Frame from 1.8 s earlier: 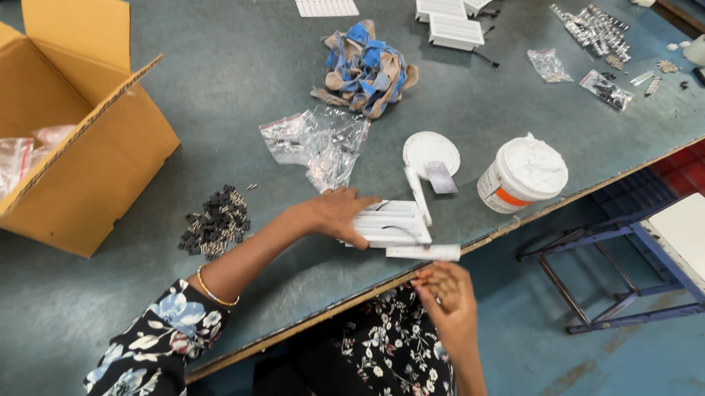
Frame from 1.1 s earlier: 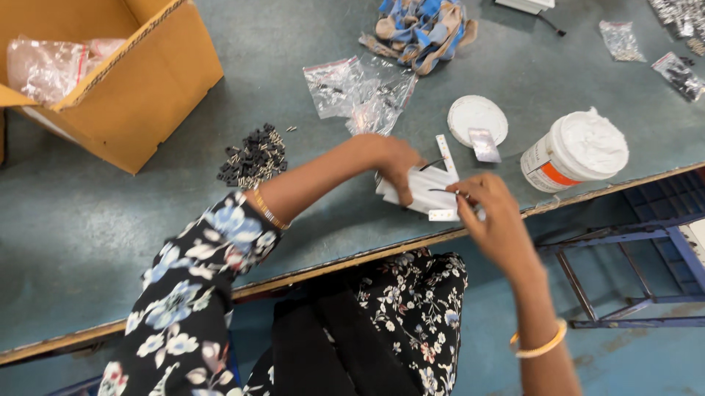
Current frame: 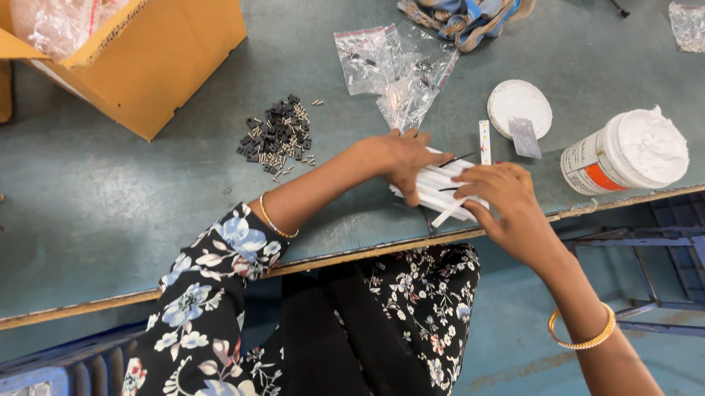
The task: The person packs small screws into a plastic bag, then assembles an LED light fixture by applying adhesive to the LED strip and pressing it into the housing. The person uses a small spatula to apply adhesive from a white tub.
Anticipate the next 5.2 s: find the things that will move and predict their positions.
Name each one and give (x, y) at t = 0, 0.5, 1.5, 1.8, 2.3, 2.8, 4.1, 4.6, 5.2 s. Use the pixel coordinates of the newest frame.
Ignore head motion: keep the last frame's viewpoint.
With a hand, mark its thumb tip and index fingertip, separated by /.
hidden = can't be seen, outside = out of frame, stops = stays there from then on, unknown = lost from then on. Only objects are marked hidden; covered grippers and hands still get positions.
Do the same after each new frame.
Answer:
white light fixture housing: (441, 189) (428, 195) (426, 185) (426, 182) (427, 183) (429, 199) (428, 227) (424, 227) (411, 225)
white LED strip with black wire: (452, 209) (433, 180) (447, 202) (447, 191) (443, 203) (436, 216) (429, 260) (415, 247) (414, 253)
left hand: (408, 207)/(452, 158) (419, 188)/(437, 160) (420, 203)/(436, 175) (428, 195)/(433, 179) (424, 203)/(429, 165) (400, 236)/(414, 154) (398, 274)/(409, 188) (402, 263)/(416, 183) (383, 254)/(405, 178)
right hand: (463, 206)/(458, 195) (446, 181)/(435, 180) (456, 200)/(445, 196) (449, 204)/(443, 183) (453, 203)/(451, 191) (452, 223)/(450, 213) (448, 258)/(429, 249) (422, 261)/(415, 242) (428, 252)/(424, 233)

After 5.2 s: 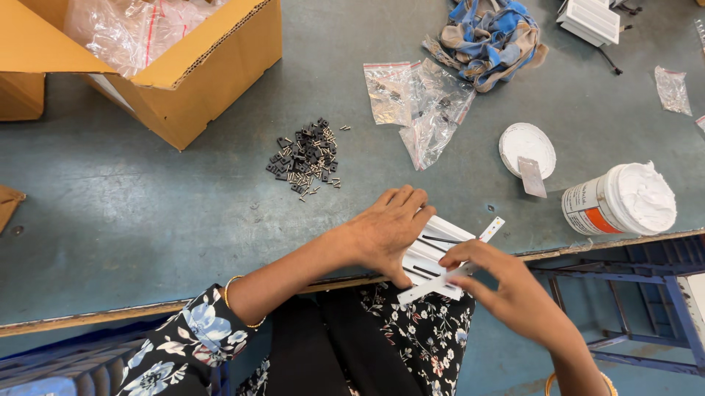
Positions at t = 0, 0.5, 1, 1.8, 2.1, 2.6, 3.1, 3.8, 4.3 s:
white light fixture housing: (432, 255) (434, 248) (431, 245) (424, 241) (424, 240) (417, 231) (416, 230) stops
white LED strip with black wire: (435, 284) (434, 281) (446, 263) (434, 250) (431, 254) (430, 250) (426, 246) stops
small flat metal spatula: (532, 177) (532, 177) (532, 177) (532, 177) (532, 177) (532, 177) (525, 181) (665, 156) (646, 180)
left hand: (402, 281)/(429, 211) (404, 277)/(426, 205) (401, 273)/(423, 202) (420, 256)/(411, 252) (410, 253)/(414, 244) (410, 247)/(419, 233) (403, 245)/(411, 233) (397, 246)/(407, 232) (397, 245)/(408, 232)
right hand: (452, 284)/(447, 266) (454, 289)/(447, 275) (445, 279)/(451, 255) (445, 257)/(442, 243) (434, 271)/(452, 242) (439, 263)/(472, 220) (527, 189)/(539, 189) (686, 164)/(699, 162) (649, 182)/(657, 179)

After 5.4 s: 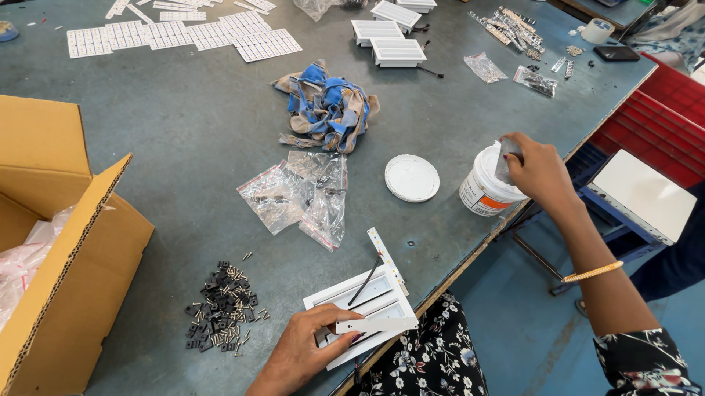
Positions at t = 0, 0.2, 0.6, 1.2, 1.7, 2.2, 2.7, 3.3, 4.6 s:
small flat metal spatula: (508, 161) (514, 161) (534, 156) (532, 174) (510, 165) (524, 178) (436, 282) (407, 319) (399, 315)
left hand: (356, 337)/(360, 316) (357, 336)/(360, 318) (358, 337)/(361, 317) (359, 341)/(360, 321) (359, 341)/(361, 323) (360, 348)/(366, 330) (373, 350)/(366, 325) (378, 356)/(365, 330) (381, 358)/(370, 332)
right hand: (511, 158)/(506, 140) (513, 154)/(513, 136) (535, 150)/(547, 141) (551, 176)/(536, 164) (527, 169)/(514, 158) (534, 182)/(532, 172) (456, 289)/(448, 275) (440, 330)/(429, 323) (434, 329)/(415, 323)

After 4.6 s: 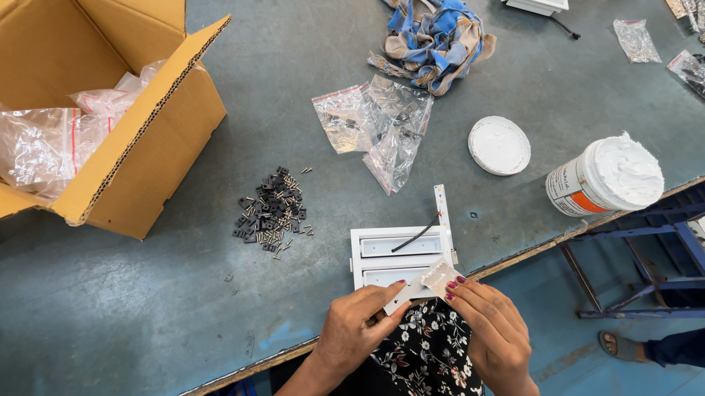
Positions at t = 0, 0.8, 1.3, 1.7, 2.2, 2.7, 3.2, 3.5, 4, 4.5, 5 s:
small flat metal spatula: (443, 279) (445, 274) (450, 281) (429, 289) (433, 293) (448, 294) (444, 300) (428, 306) (422, 312) (436, 316) (433, 307)
left hand: (406, 311)/(403, 284) (407, 314)/(404, 283) (407, 311)/(403, 281) (412, 311)/(404, 283) (413, 313)/(406, 288) (411, 308)/(410, 284) (397, 303)/(409, 285) (396, 312)/(408, 294) (397, 313)/(410, 297) (400, 310)/(415, 302) (405, 321)/(404, 282)
right hand: (472, 305)/(455, 293) (477, 301)/(462, 286) (483, 307)/(467, 294) (461, 310)/(446, 301) (463, 314)/(446, 307) (485, 317)/(470, 306) (480, 327)/(467, 315) (460, 339)/(445, 322) (446, 347)/(431, 329) (466, 347)/(453, 330) (457, 336)/(450, 320)

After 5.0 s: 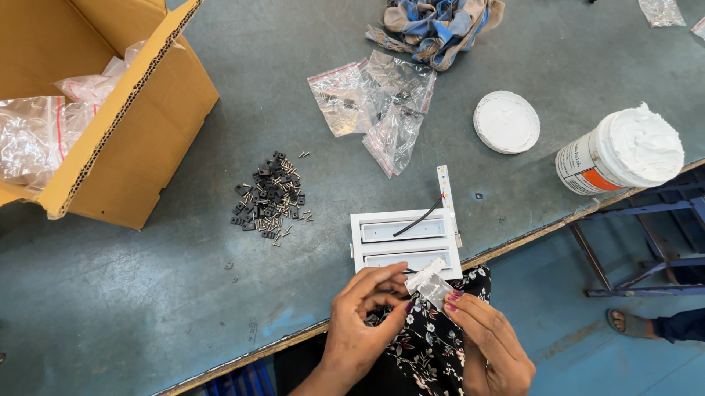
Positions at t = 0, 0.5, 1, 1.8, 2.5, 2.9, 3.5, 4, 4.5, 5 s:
small flat metal spatula: (436, 291) (425, 292) (437, 300) (445, 271) (444, 273) (461, 273) (460, 268) (443, 269) (454, 279) (447, 282)
left hand: (407, 306)/(406, 267) (412, 297)/(410, 276) (412, 302)/(409, 281) (406, 303)/(401, 284) (400, 302)/(396, 283) (399, 301)/(395, 283) (400, 304)/(395, 285) stops
right hand: (461, 320)/(453, 304) (452, 325)/(440, 307) (470, 328)/(454, 313) (476, 302)/(458, 281) (477, 305)/(460, 286) (492, 302)/(480, 285) (491, 301)/(471, 278) (473, 300)/(453, 280) (486, 306)/(473, 289) (480, 311)/(462, 292)

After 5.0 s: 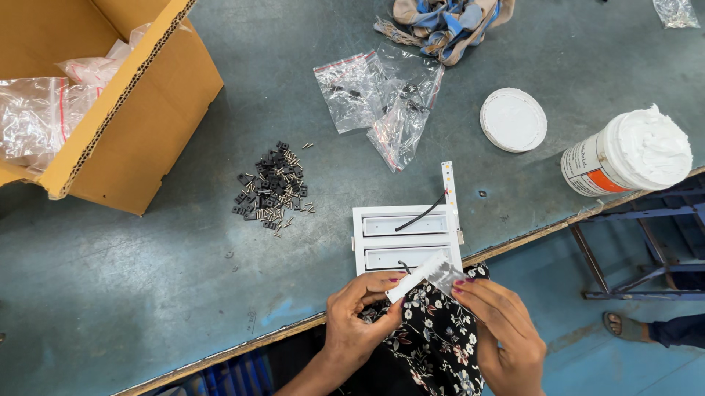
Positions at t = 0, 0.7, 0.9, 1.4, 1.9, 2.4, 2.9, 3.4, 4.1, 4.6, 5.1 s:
white light fixture housing: (407, 241) (407, 241) (407, 241) (407, 241) (407, 241) (407, 241) (407, 241) (407, 241) (407, 241) (407, 259) (412, 260)
white LED strip with black wire: (416, 276) (415, 278) (412, 279) (414, 274) (406, 262) (409, 256) (407, 249) (417, 251) (404, 254) (410, 266) (413, 264)
small flat metal spatula: (447, 278) (436, 273) (432, 279) (537, 211) (520, 161) stops
left hand: (399, 302)/(396, 283) (401, 299)/(396, 280) (401, 299)/(396, 282) (396, 296)/(391, 281) (381, 279)/(379, 266) (380, 264)/(381, 258) (378, 266)/(370, 244) (387, 262)/(394, 239) (379, 266)/(380, 246) (391, 285)/(392, 266) (393, 283)/(393, 267)
right hand: (479, 308)/(462, 288) (469, 302)/(450, 284) (462, 314)/(441, 292) (551, 226)/(547, 213) (529, 174)/(528, 162) (461, 265)/(456, 252) (455, 254)/(449, 247) (451, 247)/(443, 249) (396, 290)/(396, 294) (380, 299)/(376, 296) (380, 303)/(385, 313)

